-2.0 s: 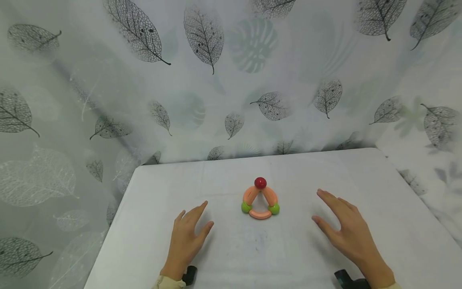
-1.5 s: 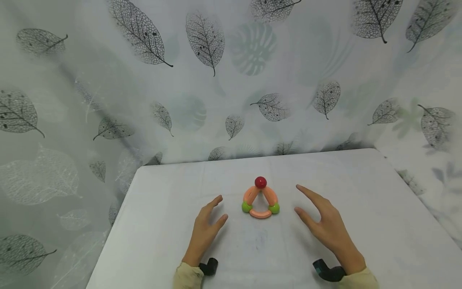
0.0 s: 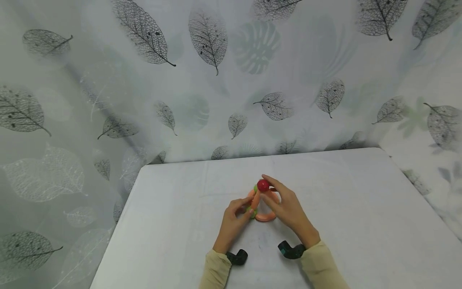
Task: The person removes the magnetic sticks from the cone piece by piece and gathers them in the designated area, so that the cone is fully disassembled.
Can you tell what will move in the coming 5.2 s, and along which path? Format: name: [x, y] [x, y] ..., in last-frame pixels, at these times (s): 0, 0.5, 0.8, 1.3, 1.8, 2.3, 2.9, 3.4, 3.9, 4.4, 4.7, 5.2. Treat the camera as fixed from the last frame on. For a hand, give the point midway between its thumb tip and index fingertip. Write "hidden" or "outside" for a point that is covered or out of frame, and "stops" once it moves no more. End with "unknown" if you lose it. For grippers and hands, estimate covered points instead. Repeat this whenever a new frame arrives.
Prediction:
red ball: [263, 185] [263, 187] [263, 187] [265, 187] [268, 189] [276, 184] [292, 186] stops
right hand: [264, 187] [261, 188] [261, 189] [263, 189] [266, 190] [274, 185] [291, 186] [293, 189] [294, 188] [296, 193] [292, 197] [279, 204]

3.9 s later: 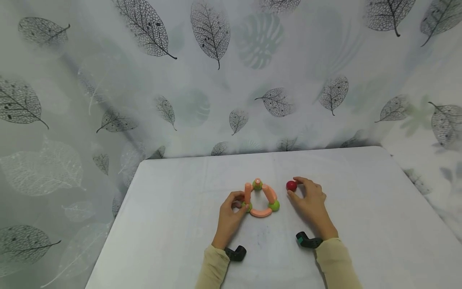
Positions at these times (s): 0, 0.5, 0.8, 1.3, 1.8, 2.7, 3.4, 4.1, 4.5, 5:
straight orange stick: [269, 194] [269, 193] [269, 193] [269, 193] [268, 194] [271, 194] [272, 193] [274, 193] [275, 194] [284, 188]
left hand: [250, 200] [251, 199] [252, 200] [251, 200] [249, 196] [271, 209] [271, 208] [271, 208] [271, 209] [266, 210]
right hand: [294, 186] [296, 191] [293, 195] [279, 202] [272, 203] [274, 203] [276, 202] [276, 200] [278, 198] [291, 197]

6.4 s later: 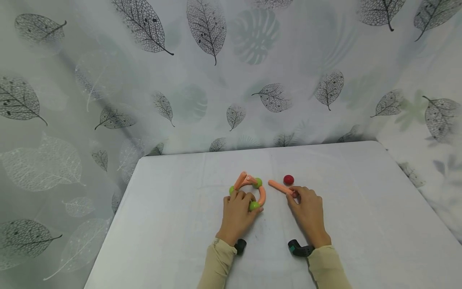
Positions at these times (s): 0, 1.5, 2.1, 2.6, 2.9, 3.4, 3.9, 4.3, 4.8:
straight orange stick: [252, 180] [257, 190] [257, 191] [258, 191] [258, 190] [273, 189] stops
green ball: [254, 206] [245, 214] [244, 214] [244, 213] [243, 213] [239, 214] stops
green ball: [258, 182] [267, 197] [268, 198] [266, 200] [265, 201] stops
curved orange stick: [262, 195] [259, 213] [259, 213] [258, 213] [258, 212] [254, 216] stops
curved orange stick: [245, 183] hidden hidden hidden hidden [254, 192] stops
left hand: [261, 207] [254, 215] [254, 215] [254, 215] [253, 215] [248, 217] stops
right hand: [292, 194] [263, 196] [264, 197] [265, 195] [265, 195] [278, 194] stops

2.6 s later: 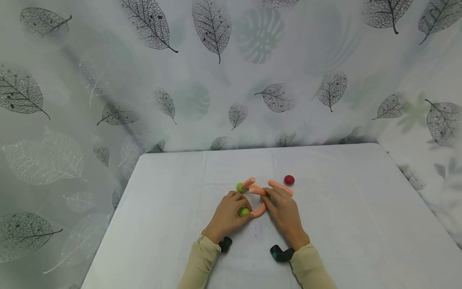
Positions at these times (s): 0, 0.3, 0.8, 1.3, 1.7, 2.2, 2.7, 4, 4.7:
straight orange stick: [258, 190] [259, 190] [274, 189] [272, 189] [271, 188] [270, 190] [270, 191] hidden [269, 191]
straight orange stick: [248, 183] [248, 183] [247, 185] [247, 185] [247, 185] [247, 185] [247, 185] [246, 190] [246, 192]
curved orange stick: hidden hidden hidden [235, 195] [235, 195] [235, 195] hidden [235, 210] [235, 211]
curved orange stick: [258, 212] [258, 211] [254, 215] [253, 216] [253, 216] [253, 216] [253, 216] [254, 221] [254, 222]
left hand: [254, 214] [253, 214] [248, 216] [246, 215] [247, 215] [246, 215] [242, 203] [243, 192] [244, 192]
right hand: [265, 195] [265, 195] [278, 194] [281, 196] [280, 196] [279, 198] [278, 198] [248, 191] [248, 194]

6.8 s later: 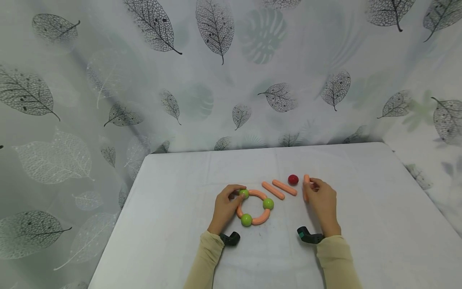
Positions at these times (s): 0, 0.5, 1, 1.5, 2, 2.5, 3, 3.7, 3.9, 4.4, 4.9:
green ball: [244, 194] [243, 194] [240, 203] [240, 216] [242, 224] stops
green ball: [247, 220] [246, 220] [254, 229] [263, 234] [270, 236] stops
curved orange stick: [239, 210] [239, 209] [241, 221] [247, 232] [254, 239] stops
curved orange stick: [261, 219] [262, 219] [267, 220] [270, 219] [274, 226] [272, 214] stops
curved orange stick: [258, 193] [258, 194] [253, 199] [249, 205] [250, 209] stops
left hand: [247, 192] [247, 192] [243, 202] [243, 209] [246, 208] stops
right hand: [310, 181] [309, 184] [307, 188] [279, 200] [264, 205] [262, 206] [264, 206] stops

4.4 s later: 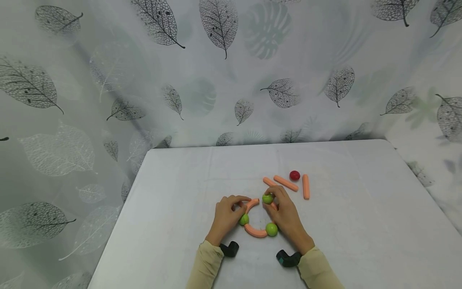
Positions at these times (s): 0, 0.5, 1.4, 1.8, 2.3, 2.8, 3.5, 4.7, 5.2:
green ball: [268, 198] [269, 198] [280, 192] [306, 187] [320, 190] stops
left hand: [250, 204] [250, 204] [250, 205] [256, 216] [256, 232] [254, 230] [254, 229] [258, 231] [257, 234]
right hand: [267, 200] [269, 200] [279, 193] [306, 186] [322, 189] [323, 190] [296, 195] [273, 220] [272, 221]

